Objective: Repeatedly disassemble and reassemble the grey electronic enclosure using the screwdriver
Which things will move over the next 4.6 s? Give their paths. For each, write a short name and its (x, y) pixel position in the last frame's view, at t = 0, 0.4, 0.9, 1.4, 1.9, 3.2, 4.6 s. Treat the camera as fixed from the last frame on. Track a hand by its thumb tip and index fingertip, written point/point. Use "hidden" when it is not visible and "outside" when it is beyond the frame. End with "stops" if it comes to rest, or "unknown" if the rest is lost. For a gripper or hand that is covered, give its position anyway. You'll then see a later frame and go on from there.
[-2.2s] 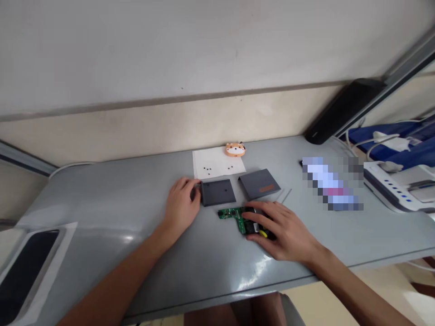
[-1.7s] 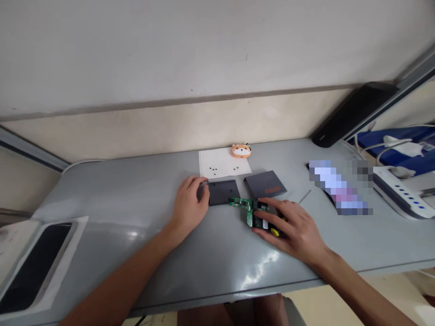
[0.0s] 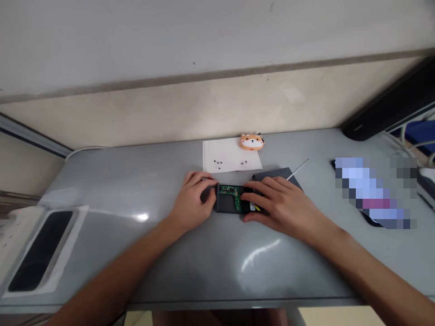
black and yellow screwdriver: (260, 206) (383, 232) (332, 245) (287, 207) (296, 213) (280, 191) (292, 203)
tiny black screw: (246, 162) (246, 162) (246, 162) (246, 162) (246, 162) (251, 159) (256, 163)
left hand: (210, 187)/(219, 186) (229, 208)/(236, 185) (232, 210)/(240, 187) (235, 211)/(244, 201) (238, 208)/(245, 188) (216, 190)/(219, 170) (211, 194)/(214, 193)
right hand: (240, 215)/(242, 199) (331, 208)/(316, 196) (325, 242)/(313, 234) (279, 206)/(272, 200) (290, 210)/(280, 207) (276, 191)/(269, 186) (288, 202)/(282, 199)

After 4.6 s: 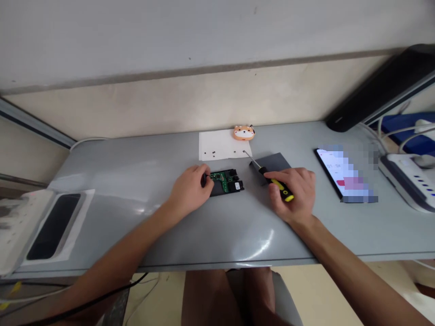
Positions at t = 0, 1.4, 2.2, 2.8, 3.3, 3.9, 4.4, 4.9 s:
black and yellow screwdriver: (272, 181) (284, 187) (285, 199) (286, 196) (284, 194) (287, 192) (285, 189) (284, 189)
tiny black screw: (245, 150) (241, 161) (240, 181) hidden hidden hidden hidden hidden
left hand: (205, 180)/(208, 179) (227, 196)/(233, 175) (230, 194)/(235, 175) (231, 189)/(232, 188) (230, 187)/(228, 190) (233, 190)/(235, 187) (236, 192)/(234, 191) (238, 194)/(232, 195)
right hand: (269, 180)/(264, 179) (289, 188)/(275, 185) (298, 196)/(279, 196) (306, 187)/(288, 195) (302, 183)/(287, 193) (302, 181)/(289, 191) (300, 175)/(289, 186) (297, 174)/(290, 185)

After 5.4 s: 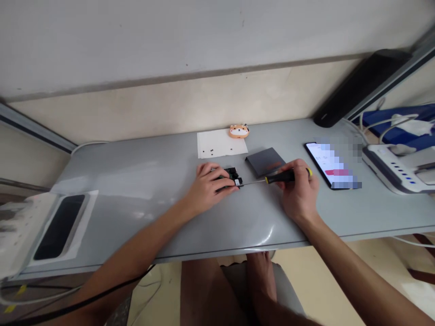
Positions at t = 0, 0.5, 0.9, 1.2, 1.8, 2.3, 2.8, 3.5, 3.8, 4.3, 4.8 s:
black and yellow screwdriver: (279, 177) (262, 160) (258, 166) (258, 165) (256, 165) (244, 153) (241, 153) (243, 153) (251, 155) (249, 155) (254, 155)
left hand: (237, 186)/(233, 188) (241, 199)/(232, 168) (234, 191)/(233, 170) (233, 190)/(233, 170) (232, 190)/(232, 174) (229, 188)/(230, 181) (226, 186)/(229, 179) (222, 187)/(229, 179) stops
right hand: (294, 157)/(283, 173) (280, 141)/(260, 161) (271, 150)/(258, 167) (271, 148)/(258, 166) (260, 151)/(251, 166) (227, 149)/(226, 155) (243, 131)/(229, 147) (251, 126)/(240, 142) (250, 124)/(255, 148) (241, 131)/(249, 150) (266, 132)/(260, 151)

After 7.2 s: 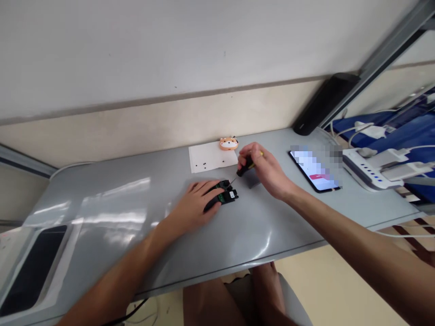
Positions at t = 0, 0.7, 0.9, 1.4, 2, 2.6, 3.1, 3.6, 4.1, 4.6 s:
black and yellow screwdriver: (245, 167) (238, 167) (244, 164) (249, 151) (248, 151) (245, 162) (240, 165) (235, 162) stops
tiny black screw: hidden hidden hidden (224, 161) (222, 159) (211, 176) (207, 181) (209, 182) hidden hidden
left hand: (217, 201)/(226, 193) (217, 201)/(227, 191) (217, 201)/(226, 192) (217, 201)/(226, 193) (215, 203)/(213, 183) (207, 182)/(206, 179) (203, 181)/(205, 182) (203, 185)/(203, 177) (200, 181)/(201, 171) (204, 183)/(208, 178)
right hand: (251, 140)/(242, 158) (240, 143)/(238, 159) (238, 138)/(237, 157) (249, 133)/(246, 149) (253, 138)/(246, 150) (256, 141)/(245, 159) (248, 145)/(238, 163) (236, 143)/(233, 160) (240, 145)/(237, 162) (236, 148)/(233, 163)

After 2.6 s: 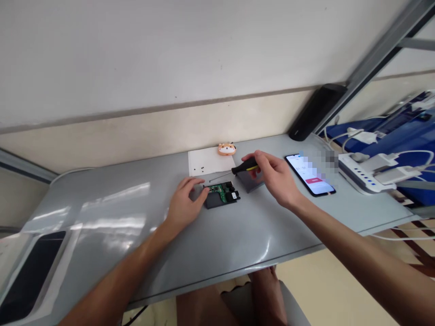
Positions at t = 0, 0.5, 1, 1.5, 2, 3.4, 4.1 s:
black and yellow screwdriver: (242, 168) (237, 170) (233, 167) (236, 170) (234, 169) (217, 166) (225, 166)
left hand: (206, 187)/(205, 184) (203, 186)/(204, 187) (202, 190)/(202, 182) (199, 186)/(200, 176) (203, 188)/(207, 183) (207, 193)/(213, 191) (205, 193)/(212, 191)
right hand: (252, 147)/(242, 165) (244, 151)/(236, 169) (233, 149)/(231, 165) (237, 151)/(235, 167) (234, 154)/(231, 168) (222, 135)/(216, 156) (223, 140)/(227, 159)

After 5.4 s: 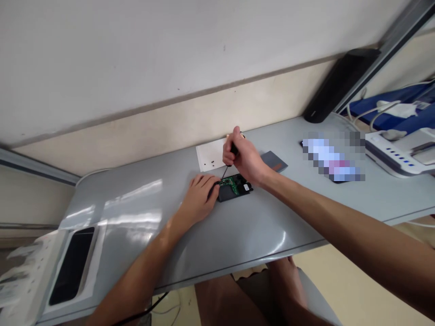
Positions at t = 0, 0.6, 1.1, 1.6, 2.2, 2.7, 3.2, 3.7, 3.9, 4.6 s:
black and yellow screwdriver: (232, 154) (231, 154) (233, 152) (227, 152) (233, 157) (230, 159) (239, 146) (275, 163) (272, 162) (250, 172)
dark grey enclosure base tray: (231, 188) (231, 189) (231, 189) (232, 189) (232, 188) (231, 187) (230, 188) (231, 187) (233, 187) (222, 191)
grey enclosure cover with orange label: (271, 164) (271, 164) (271, 164) (271, 164) (271, 164) (271, 164) (271, 164) (264, 168) (259, 167) (238, 188)
left hand: (216, 185)/(222, 183) (216, 186)/(222, 184) (216, 186)/(222, 184) (217, 186)/(222, 184) (217, 186)/(223, 183) (216, 185)/(222, 183) (215, 185)/(222, 182) (224, 200)/(228, 179) (224, 200)/(224, 176) (231, 202)/(228, 178)
right hand: (230, 123)/(232, 151) (230, 121)/(220, 141) (233, 119)/(229, 145) (223, 125)/(218, 146) (236, 130)/(233, 146) (231, 132)/(227, 152) (235, 130)/(232, 139) (272, 177)/(253, 162) (257, 176)/(249, 163) (233, 182)/(226, 173)

